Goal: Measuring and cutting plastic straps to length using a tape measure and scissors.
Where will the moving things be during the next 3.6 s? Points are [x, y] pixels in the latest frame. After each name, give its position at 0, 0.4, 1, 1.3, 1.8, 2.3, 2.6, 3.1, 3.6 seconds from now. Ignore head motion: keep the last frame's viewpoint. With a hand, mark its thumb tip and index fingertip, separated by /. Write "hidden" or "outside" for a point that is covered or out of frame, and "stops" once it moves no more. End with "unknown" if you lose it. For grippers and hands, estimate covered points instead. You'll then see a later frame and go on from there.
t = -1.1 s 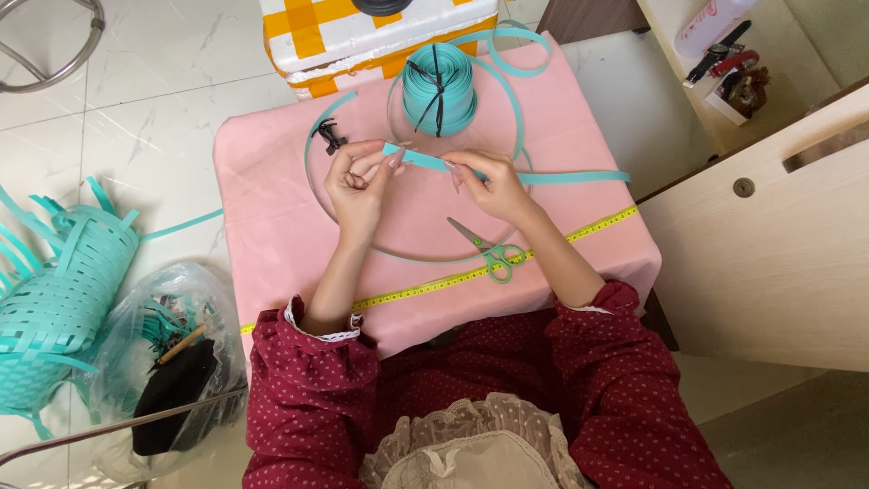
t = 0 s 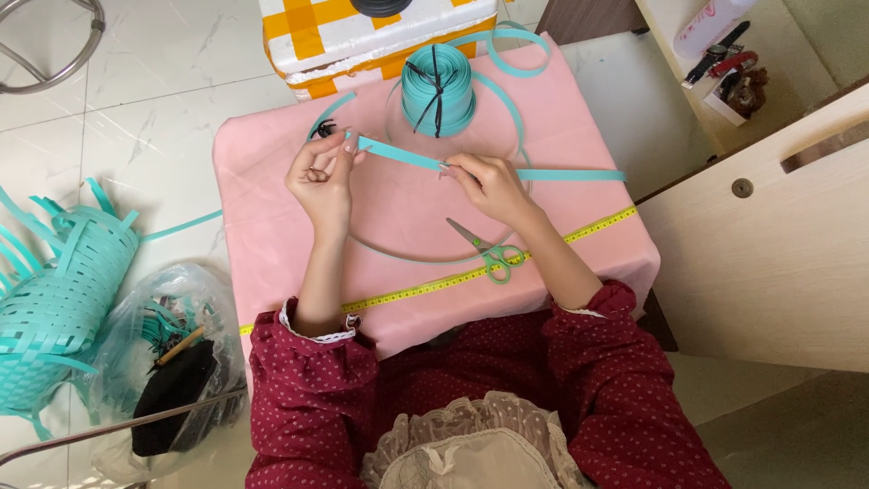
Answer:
long teal plastic strap: [429, 163] [423, 169] [413, 172] [415, 174] [416, 178] [415, 179] [417, 179] [424, 189] [418, 199]
left hand: [347, 144]/[340, 134] [273, 143]/[264, 133] [194, 156]/[186, 154] [206, 163]/[199, 162] [208, 168]/[202, 165] [202, 165]/[199, 165] [209, 170]/[210, 167] [418, 183]/[414, 180] [404, 186]/[389, 204]
right hand: [451, 169]/[443, 168] [449, 171]/[443, 172] [452, 173]/[453, 174] [452, 175]/[453, 178] [449, 178]/[447, 181] [448, 178]/[446, 178] [451, 179]/[448, 178] [438, 190]/[434, 193] [431, 197]/[431, 201]

